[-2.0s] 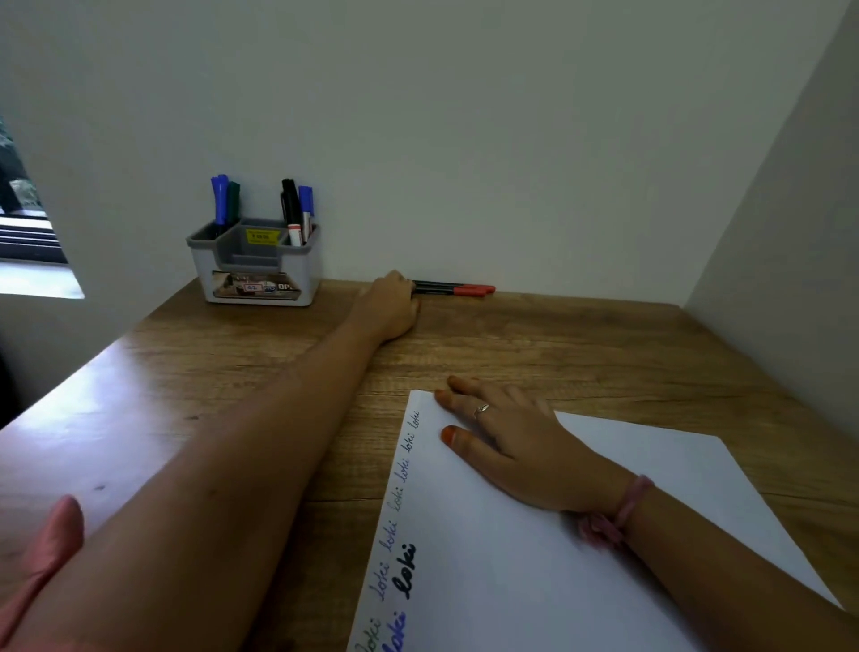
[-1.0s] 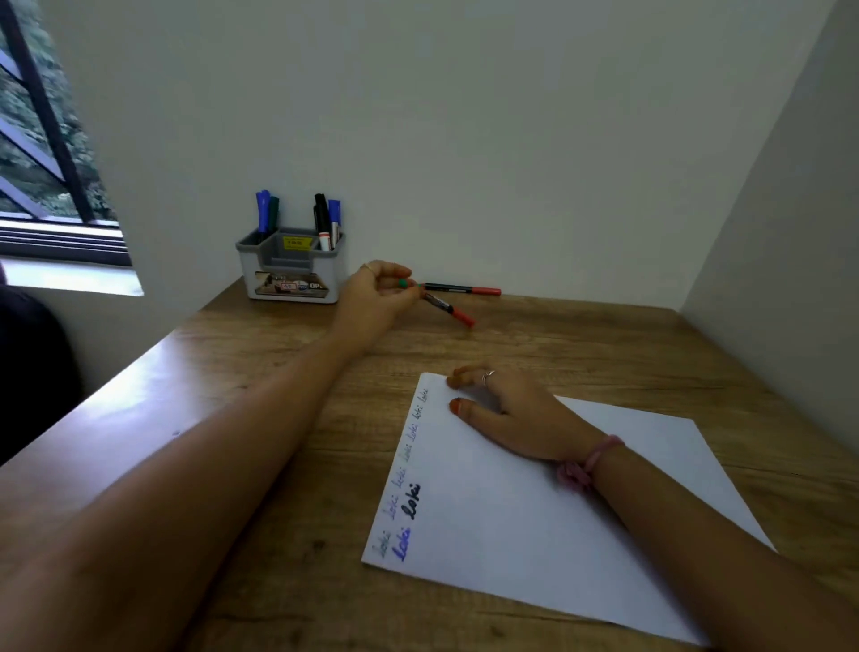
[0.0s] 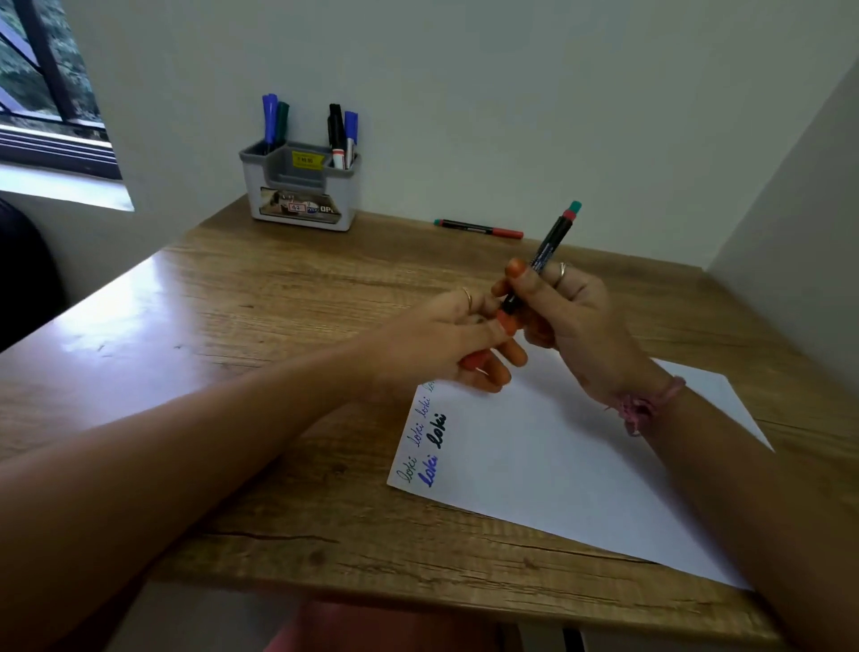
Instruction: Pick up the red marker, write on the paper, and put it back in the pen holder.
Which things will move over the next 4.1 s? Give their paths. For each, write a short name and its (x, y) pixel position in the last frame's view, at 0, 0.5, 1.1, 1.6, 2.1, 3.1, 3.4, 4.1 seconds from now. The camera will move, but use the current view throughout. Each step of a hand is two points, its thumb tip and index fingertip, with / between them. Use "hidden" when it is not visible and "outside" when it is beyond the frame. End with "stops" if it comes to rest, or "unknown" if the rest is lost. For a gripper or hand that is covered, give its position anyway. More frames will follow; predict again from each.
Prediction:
black marker with red cap: (529, 280) (538, 263) (538, 266) (573, 249) (527, 330) (501, 317) (505, 315) (506, 312)
left hand: (513, 324)/(522, 331) (509, 291)/(534, 301) (507, 296)/(531, 300) (441, 228)/(468, 278) (442, 356)/(455, 318) stops
right hand: (514, 263)/(498, 294) (517, 260)/(502, 293) (516, 252)/(485, 275) (564, 234)/(542, 242) (468, 349)/(444, 344) (451, 371)/(446, 368) (461, 373)/(452, 366) (449, 365)/(445, 358)

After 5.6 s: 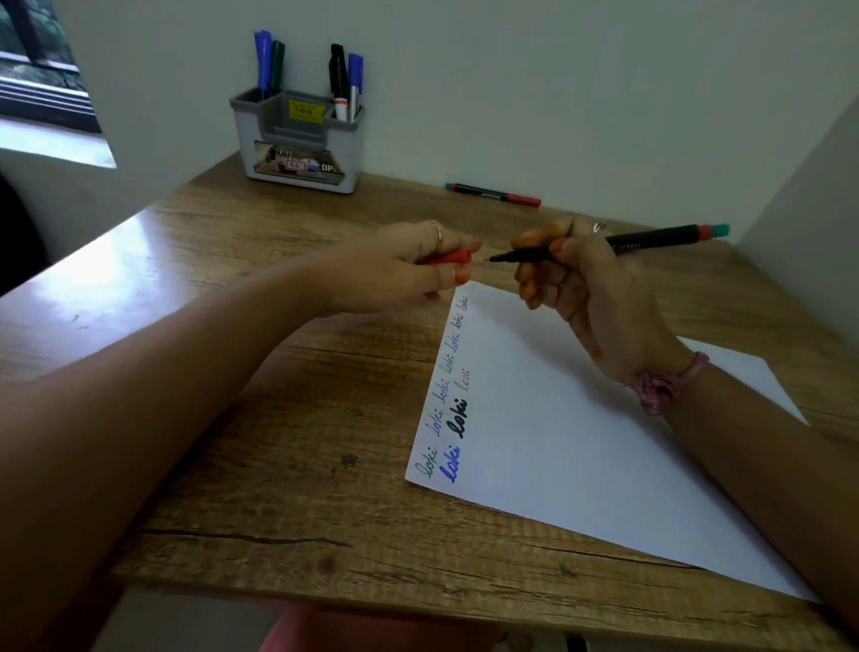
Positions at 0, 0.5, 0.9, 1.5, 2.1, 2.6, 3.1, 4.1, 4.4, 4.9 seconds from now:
black marker with red cap: (611, 245) (598, 241) (562, 255) (531, 251) (498, 260) (507, 264) (438, 189) (320, 57) (338, 94) (337, 90)
left hand: (463, 274)/(479, 256) (474, 276)/(496, 216) (474, 276)/(488, 246) (475, 240)/(481, 244) (458, 260)/(479, 233) (468, 259)/(488, 233) (409, 151)/(404, 139) (319, 23)/(302, 6) (325, 73)/(327, 82) (450, 166)/(451, 160)
right hand: (550, 248)/(520, 248) (550, 240)/(548, 242) (510, 267)/(516, 243) (522, 250)/(525, 245) (507, 261)/(510, 254) (516, 258)/(514, 278) (506, 257)/(501, 259) (490, 295)/(484, 287) stops

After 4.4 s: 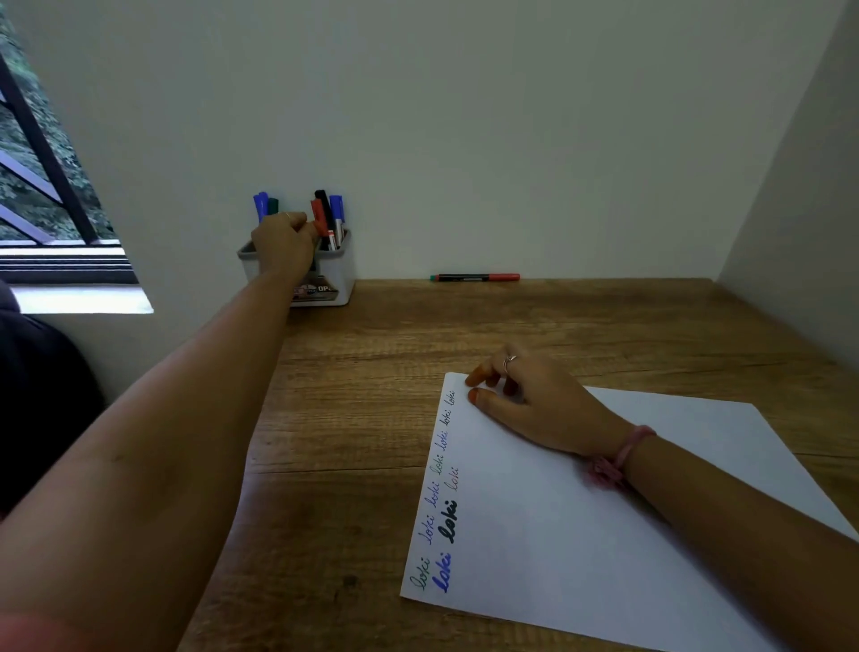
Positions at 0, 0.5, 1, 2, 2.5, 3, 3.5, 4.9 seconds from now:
black marker with red cap: (475, 277) (475, 277) (475, 278) (453, 323) (461, 365) (492, 308) (507, 306) (498, 368)
left hand: (309, 220)/(313, 224) (426, 269)/(428, 261) (454, 275)/(444, 266) (409, 279)/(424, 283) (441, 304)/(461, 330) (476, 337)/(474, 368) (435, 313)/(483, 392) (444, 428)/(436, 387)
right hand: (470, 389)/(463, 381) (470, 389)/(462, 380) (469, 386)/(461, 375) (487, 389)/(482, 388) (443, 357)/(448, 391) (469, 309)/(473, 347) (485, 300)/(473, 315) (456, 441)/(459, 433)

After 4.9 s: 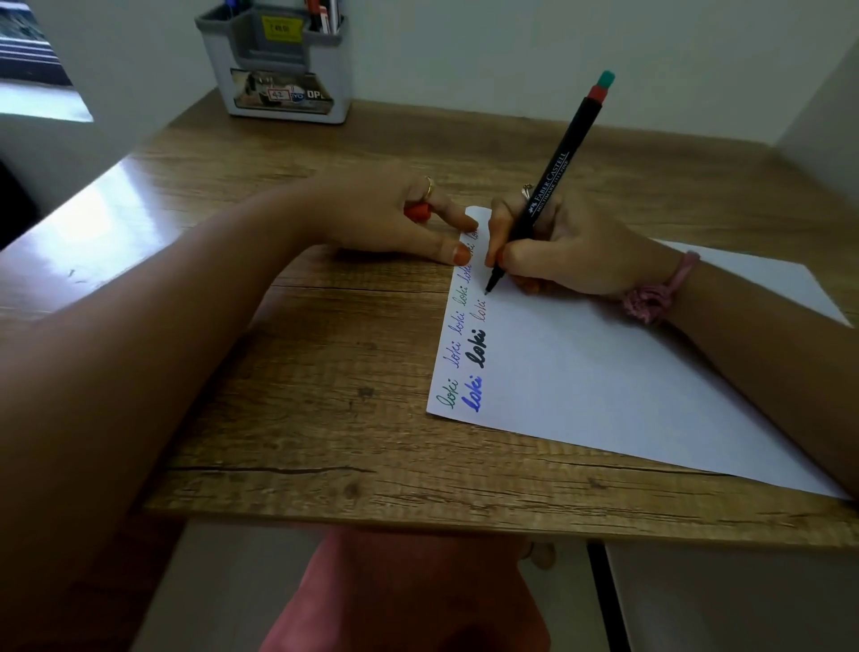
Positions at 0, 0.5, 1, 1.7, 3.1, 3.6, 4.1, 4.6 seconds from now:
black marker with red cap: (550, 180) (550, 178) (550, 176) (554, 172) (528, 180) (522, 178) (502, 159) (481, 150)
left hand: (474, 250)/(456, 220) (468, 245)/(481, 220) (476, 242)/(451, 219) (478, 247)/(458, 223) (475, 225)/(458, 225) (457, 184)/(463, 172) (465, 166)/(463, 131) (450, 110)/(443, 62)
right hand: (489, 265)/(493, 256) (489, 251)/(491, 253) (486, 244)/(480, 246) (490, 242)/(490, 246) (504, 172)/(516, 174) (502, 182)/(498, 164) (519, 161)/(519, 157) (500, 170)/(497, 176)

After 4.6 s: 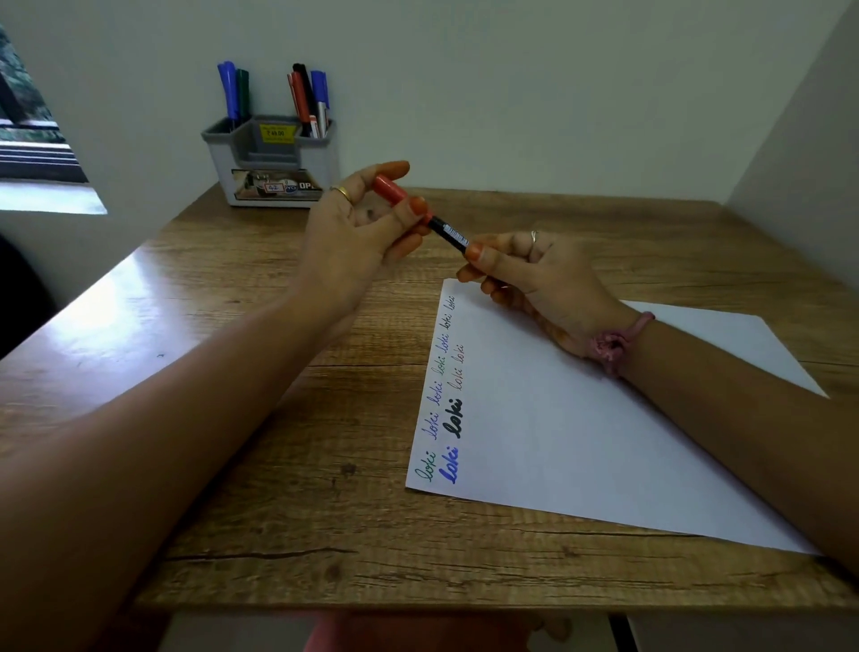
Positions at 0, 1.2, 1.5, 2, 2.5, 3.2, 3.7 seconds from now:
black marker with red cap: (450, 235) (456, 239) (444, 235) (352, 186) (208, 45) (203, 85) (214, 88)
left hand: (419, 206)/(411, 167) (433, 216)/(417, 167) (422, 203)/(397, 183) (338, 145)/(332, 136) (199, 12)/outside (203, 57)/(180, 45) (216, 84)/(196, 67)
right hand: (468, 250)/(465, 255) (476, 236)/(459, 266) (467, 234)/(443, 268) (433, 309)/(430, 272) stops

